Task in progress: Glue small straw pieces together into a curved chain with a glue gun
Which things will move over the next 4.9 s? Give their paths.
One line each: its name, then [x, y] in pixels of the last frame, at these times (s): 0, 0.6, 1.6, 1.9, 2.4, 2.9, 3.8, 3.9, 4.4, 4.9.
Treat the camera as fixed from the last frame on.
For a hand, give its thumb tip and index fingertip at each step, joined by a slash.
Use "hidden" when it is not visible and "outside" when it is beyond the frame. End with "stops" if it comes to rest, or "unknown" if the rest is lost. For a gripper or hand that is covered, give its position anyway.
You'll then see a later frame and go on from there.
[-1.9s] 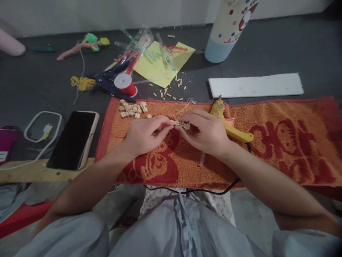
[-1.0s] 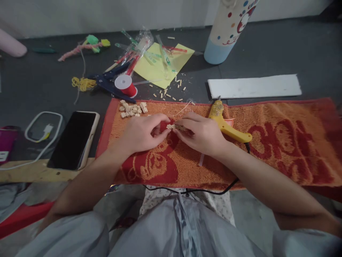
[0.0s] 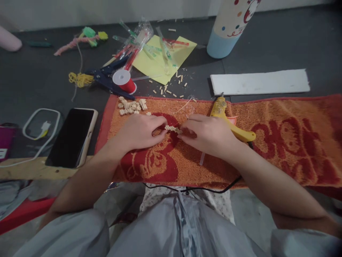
yellow hot glue gun: [224, 117] [224, 117] [224, 117] [224, 117] [234, 122] [275, 115] [256, 97] [255, 98] [251, 103] [251, 103]
left hand: [164, 130]/[161, 128] [163, 131]/[160, 128] [157, 127]/[158, 130] [158, 129]/[158, 133] [157, 127]/[158, 130] [158, 125]/[160, 128] [141, 109]/[146, 109] [134, 105]/[138, 103] [121, 101]/[125, 99] [121, 102]/[127, 101]
right hand: [182, 133]/[186, 134] [183, 135]/[186, 132] [196, 125]/[201, 124] [221, 129]/[230, 121] [241, 132]/[238, 116] [258, 127]/[260, 115] [253, 108]/[257, 97] [246, 107]/[246, 96] [184, 106]/[178, 105] [183, 115]/[177, 113]

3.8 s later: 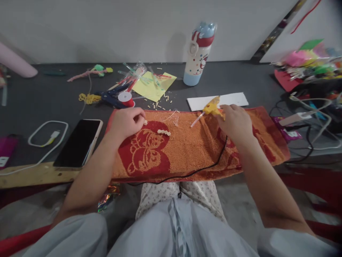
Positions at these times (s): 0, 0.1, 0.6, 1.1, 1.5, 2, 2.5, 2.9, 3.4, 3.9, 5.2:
small beige straw bundle piece: hidden hidden hidden hidden hidden [138, 116] [138, 107] [146, 117] [156, 135] stops
left hand: [141, 117]/[143, 118] [136, 114]/[138, 114] [125, 113]/[127, 112] [125, 113]/[128, 113] [141, 122]/[136, 120] [142, 119]/[140, 117] [138, 104]/[137, 107] [149, 119]/[146, 116] [157, 137]/[155, 134] stops
right hand: [215, 115]/[218, 109] [210, 114]/[209, 107] [171, 115]/[167, 115] [171, 121]/[166, 121] [171, 122]/[167, 123] [171, 123]/[166, 123] [170, 123]/[166, 123] [164, 130]/[164, 127] [166, 137]/[164, 130] [166, 137]/[163, 131] [168, 138]/[163, 133]

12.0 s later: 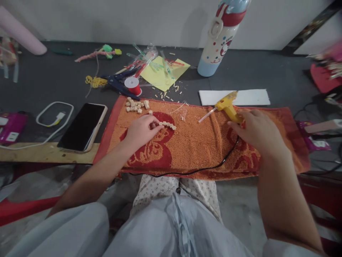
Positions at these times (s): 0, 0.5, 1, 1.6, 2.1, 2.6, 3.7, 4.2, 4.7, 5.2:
yellow hot glue gun: [227, 106] [228, 105] [229, 104] [269, 90] [210, 87] [183, 99] [181, 101] stops
right hand: [229, 124]/[238, 115] [221, 115]/[231, 107] [227, 111]/[233, 107] [263, 94]/[253, 96] [205, 99]/[201, 96] [172, 123]/[180, 113] [172, 123]/[179, 117] stops

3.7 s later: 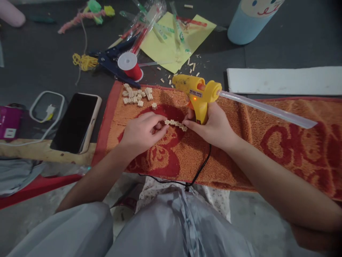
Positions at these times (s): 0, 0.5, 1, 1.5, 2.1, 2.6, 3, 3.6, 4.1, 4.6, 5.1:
yellow hot glue gun: [199, 94] [199, 93] [198, 93] [198, 94] [205, 90] [223, 93] [211, 111] stops
small beige straw bundle piece: [167, 122] [167, 122] [167, 122] [167, 122] [166, 122] [157, 109] [150, 104] [152, 109] stops
left hand: [165, 126]/[165, 122] [166, 125]/[164, 123] [166, 125]/[165, 123] [166, 125]/[165, 123] [165, 125]/[164, 123] [158, 111]/[156, 108] [149, 106]/[149, 102] [157, 112]/[153, 107] stops
right hand: [183, 121]/[192, 114] [183, 122]/[193, 114] [183, 122]/[192, 113] [183, 122]/[192, 114] [183, 120]/[196, 111] [203, 113]/[198, 112] [200, 129]/[198, 136] [198, 131]/[194, 131] [200, 129]/[202, 139] stops

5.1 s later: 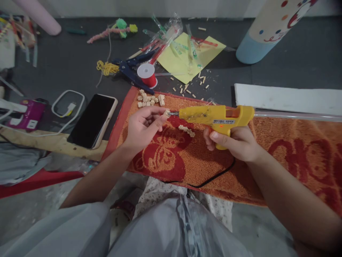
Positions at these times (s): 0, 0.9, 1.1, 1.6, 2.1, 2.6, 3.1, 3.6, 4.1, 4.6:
yellow hot glue gun: [220, 121] [221, 121] [223, 120] [221, 120] [222, 120] [226, 118] [239, 109] [262, 105] [258, 110] [258, 110]
small beige straw bundle piece: [167, 113] [167, 113] [168, 114] [167, 113] [167, 113] [164, 110] [166, 112] [171, 116] [173, 122] [176, 126]
left hand: [172, 117]/[166, 112] [172, 117]/[167, 113] [172, 117]/[168, 113] [170, 116]/[167, 112] [170, 116]/[167, 112] [166, 113]/[164, 110] [170, 115]/[166, 111] [173, 118]/[170, 114] [173, 125]/[173, 121] [174, 129]/[175, 127]
right hand: [209, 136]/[211, 146] [210, 135]/[213, 146] [211, 135]/[213, 146] [211, 136]/[213, 149] [211, 134]/[214, 147] [212, 132]/[210, 135] [223, 127]/[228, 117] [258, 120]/[270, 109] [196, 130]/[203, 122] [189, 133]/[190, 132]

